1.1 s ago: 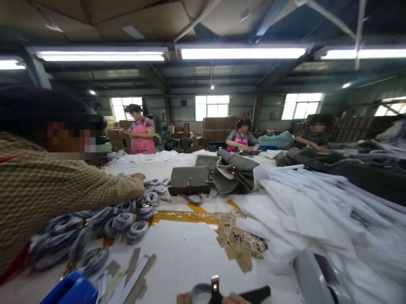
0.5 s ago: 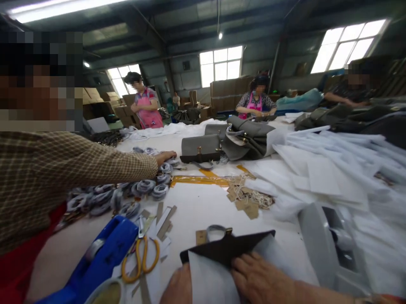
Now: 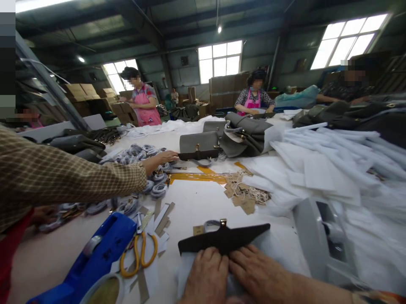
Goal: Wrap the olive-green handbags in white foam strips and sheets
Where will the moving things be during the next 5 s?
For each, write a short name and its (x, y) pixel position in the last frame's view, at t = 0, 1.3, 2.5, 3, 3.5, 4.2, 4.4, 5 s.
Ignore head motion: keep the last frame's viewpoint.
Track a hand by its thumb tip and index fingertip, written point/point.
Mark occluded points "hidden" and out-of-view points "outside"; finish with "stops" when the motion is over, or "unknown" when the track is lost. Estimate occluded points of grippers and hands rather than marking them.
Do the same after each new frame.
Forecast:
olive-green handbag with gold clasp: (225, 262) (227, 269) hidden hidden (228, 282) outside outside outside
thin white foam sheet: (225, 277) (229, 284) hidden hidden (235, 290) outside stops
left hand: outside/(228, 264) (225, 294)/(226, 273) unknown

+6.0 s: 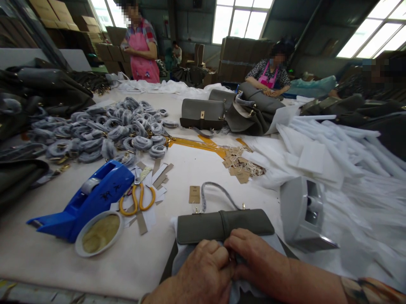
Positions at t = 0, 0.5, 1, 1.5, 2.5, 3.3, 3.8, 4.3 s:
left hand: (229, 285)/(230, 275) (231, 280)/(231, 269) (233, 283)/(232, 267) (233, 272)/(227, 273) (231, 288)/(229, 274) (229, 283)/(225, 273) (232, 278)/(229, 264) (228, 271)/(227, 263)
right hand: (235, 273)/(231, 262) (239, 253)/(237, 257) (239, 251)/(237, 258) (237, 262)/(236, 270) (232, 258)/(236, 265) (232, 257)/(235, 264) (233, 253)/(233, 262) (233, 251)/(233, 262)

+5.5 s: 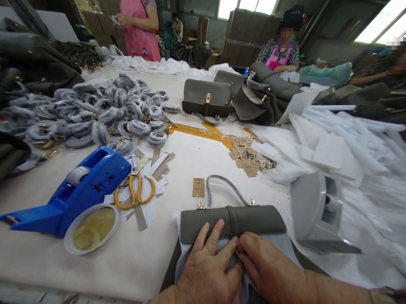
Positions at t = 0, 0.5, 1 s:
olive-green handbag with gold clasp: (235, 249) (238, 252) (244, 276)
thin white foam sheet: (236, 262) (244, 264) (243, 270)
left hand: (241, 277)/(239, 264) (242, 287)/(249, 267) outside
right hand: (243, 253)/(236, 259) outside/(252, 266) outside/(265, 292)

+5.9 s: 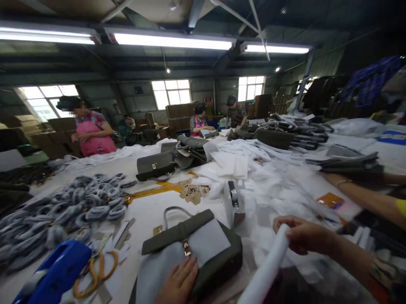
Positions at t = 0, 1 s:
folded white foam strip: (266, 269) (199, 285)
right hand: (286, 231)/(280, 232) (238, 257)/(243, 268)

